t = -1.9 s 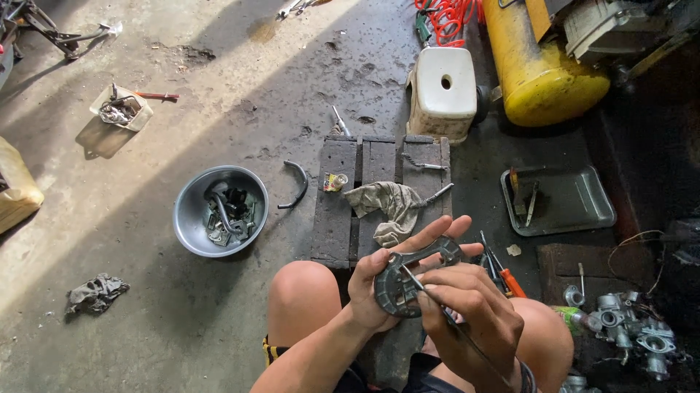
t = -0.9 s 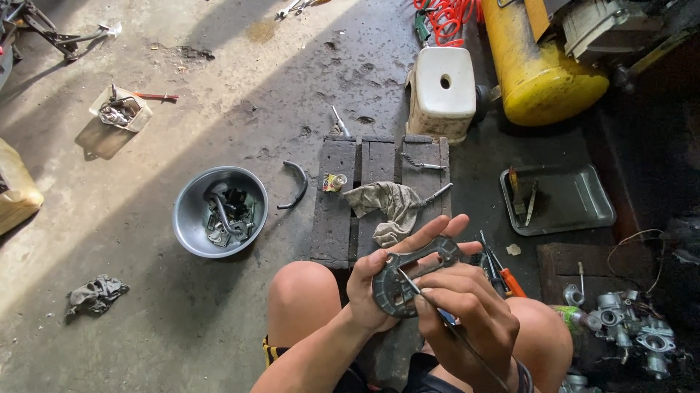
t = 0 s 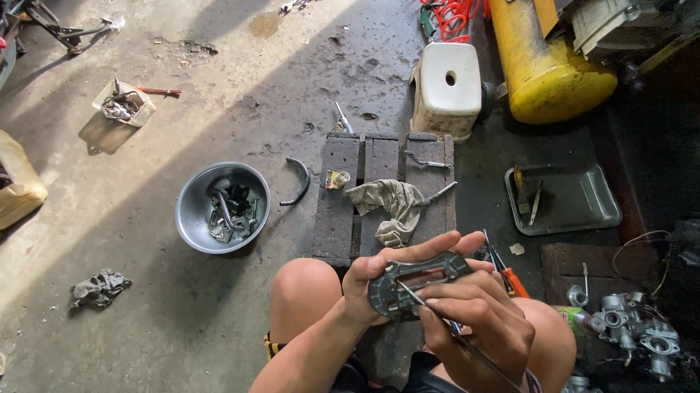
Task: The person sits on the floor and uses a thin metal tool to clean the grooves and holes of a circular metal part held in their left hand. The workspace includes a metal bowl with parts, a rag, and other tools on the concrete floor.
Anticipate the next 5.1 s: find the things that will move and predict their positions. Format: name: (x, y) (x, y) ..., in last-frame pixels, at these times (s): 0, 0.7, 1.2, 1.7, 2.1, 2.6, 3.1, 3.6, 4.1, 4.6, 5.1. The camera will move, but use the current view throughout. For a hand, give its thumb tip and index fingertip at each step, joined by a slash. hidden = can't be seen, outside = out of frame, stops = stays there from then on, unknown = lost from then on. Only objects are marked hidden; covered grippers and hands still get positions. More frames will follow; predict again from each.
thin metal rod tool: (456, 335) (460, 331) (463, 331) (477, 325) (473, 321) (476, 325) (476, 328) (486, 327) (487, 325) (483, 331) (487, 327)
left hand: (382, 265)/(454, 237) (386, 265)/(456, 235) (385, 267)/(455, 235) (401, 259)/(462, 225) (404, 258)/(466, 228) (408, 260)/(469, 229) stops
right hand: (421, 307)/(427, 312) (424, 303)/(430, 307) (427, 304)/(434, 305) (449, 291)/(457, 296) (444, 287)/(450, 291) (445, 288)/(450, 293) (442, 291)/(446, 298) (447, 291)/(450, 295) (450, 288)/(451, 295) (447, 293)/(446, 300) (446, 289)/(449, 293)

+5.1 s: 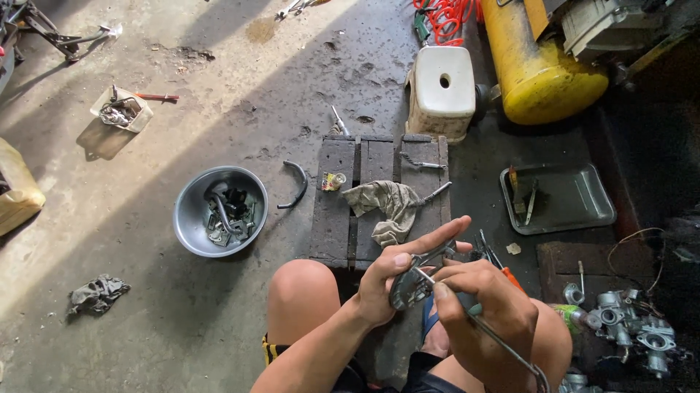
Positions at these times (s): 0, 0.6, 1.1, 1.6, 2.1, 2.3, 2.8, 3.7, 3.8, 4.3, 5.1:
round gray slotted metal part: (420, 275) (420, 275) (420, 276) (421, 276) (420, 276) (421, 276) (421, 276) (400, 260) (396, 256) (401, 260) (399, 265)
thin metal rod tool: (480, 322) (481, 320) (480, 324) (482, 323) (482, 323) (482, 322) (482, 325) (507, 287) (500, 288) (494, 287) (479, 298)
left hand: (406, 258)/(463, 222) (407, 258)/(463, 223) (406, 259)/(464, 224) (408, 257)/(463, 222) (408, 259)/(463, 222) (407, 258)/(464, 222) (408, 260)/(464, 222) (359, 232)/(423, 197) (355, 235)/(409, 193) (368, 240)/(420, 200) (389, 267)/(427, 209)
right hand: (440, 285)/(443, 289) (441, 283)/(445, 288) (441, 288)/(440, 293) (443, 286)/(441, 290) (442, 285)/(444, 288) (441, 284)/(445, 289) (443, 289)/(442, 293) (472, 259)/(488, 254) (464, 260)/(477, 252) (463, 259)/(459, 248) (443, 269)/(445, 267)

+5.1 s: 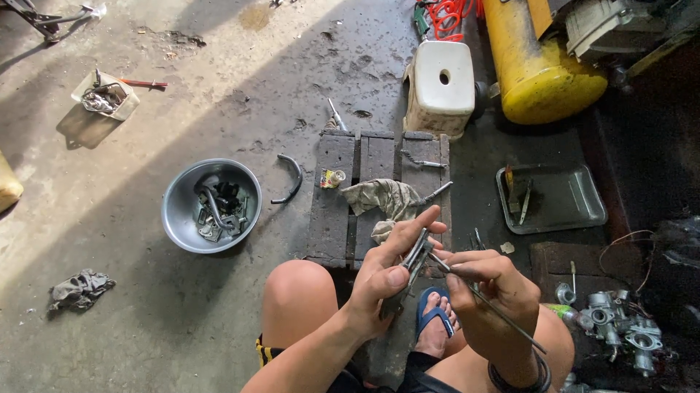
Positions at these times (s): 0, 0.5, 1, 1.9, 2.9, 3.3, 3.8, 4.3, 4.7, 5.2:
thin metal rod tool: (488, 305) (489, 307) (490, 308) (485, 310) (487, 314) (488, 310) (490, 309) (486, 309) (487, 305) (463, 310)
left hand: (400, 275)/(436, 212) (413, 283)/(438, 214) (415, 283)/(439, 215) (413, 281)/(434, 212) (414, 283)/(434, 212) (419, 287)/(440, 215) (417, 287)/(440, 215) (411, 283)/(438, 215) (368, 227)/(429, 200) (366, 232)/(421, 198)
right hand: (450, 274)/(453, 272) (450, 275)/(451, 276) (451, 278)/(450, 278) (443, 276)/(447, 273) (446, 279)/(446, 281) (453, 278)/(450, 276) (453, 277)/(449, 279) (450, 277)/(448, 278) (458, 280)/(463, 271) (437, 286)/(446, 287)

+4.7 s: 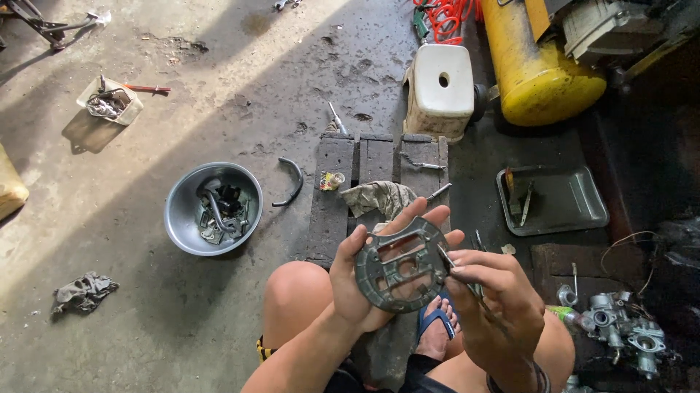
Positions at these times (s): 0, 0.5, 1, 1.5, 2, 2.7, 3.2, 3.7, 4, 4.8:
thin metal rod tool: (483, 305) (459, 310) (463, 310) (462, 308) (465, 311) (473, 316) stops
right hand: (454, 280)/(459, 271) (433, 287)/(443, 287) (438, 288)/(446, 292) (435, 285)/(442, 290) (440, 286)/(443, 288) (445, 283)/(447, 288) (439, 284)/(444, 288) (441, 284)/(443, 285) stops

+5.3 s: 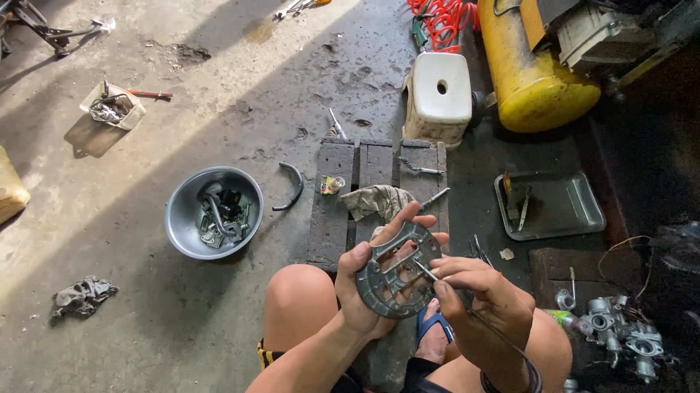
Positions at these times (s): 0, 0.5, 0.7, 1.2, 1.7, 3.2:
thin metal rod tool: (471, 314) (473, 316) (473, 315) (476, 316) (489, 318) (490, 328)
left hand: (365, 244)/(415, 206) (365, 244)/(417, 207) (367, 244)/(418, 207) (367, 246)/(418, 208) (362, 239)/(418, 205) (368, 241)/(430, 214)
right hand: (441, 282)/(445, 284) (441, 282)/(446, 284) (442, 280)/(446, 284) (444, 283)/(448, 287) (460, 286)/(462, 293) (449, 294)/(448, 301)

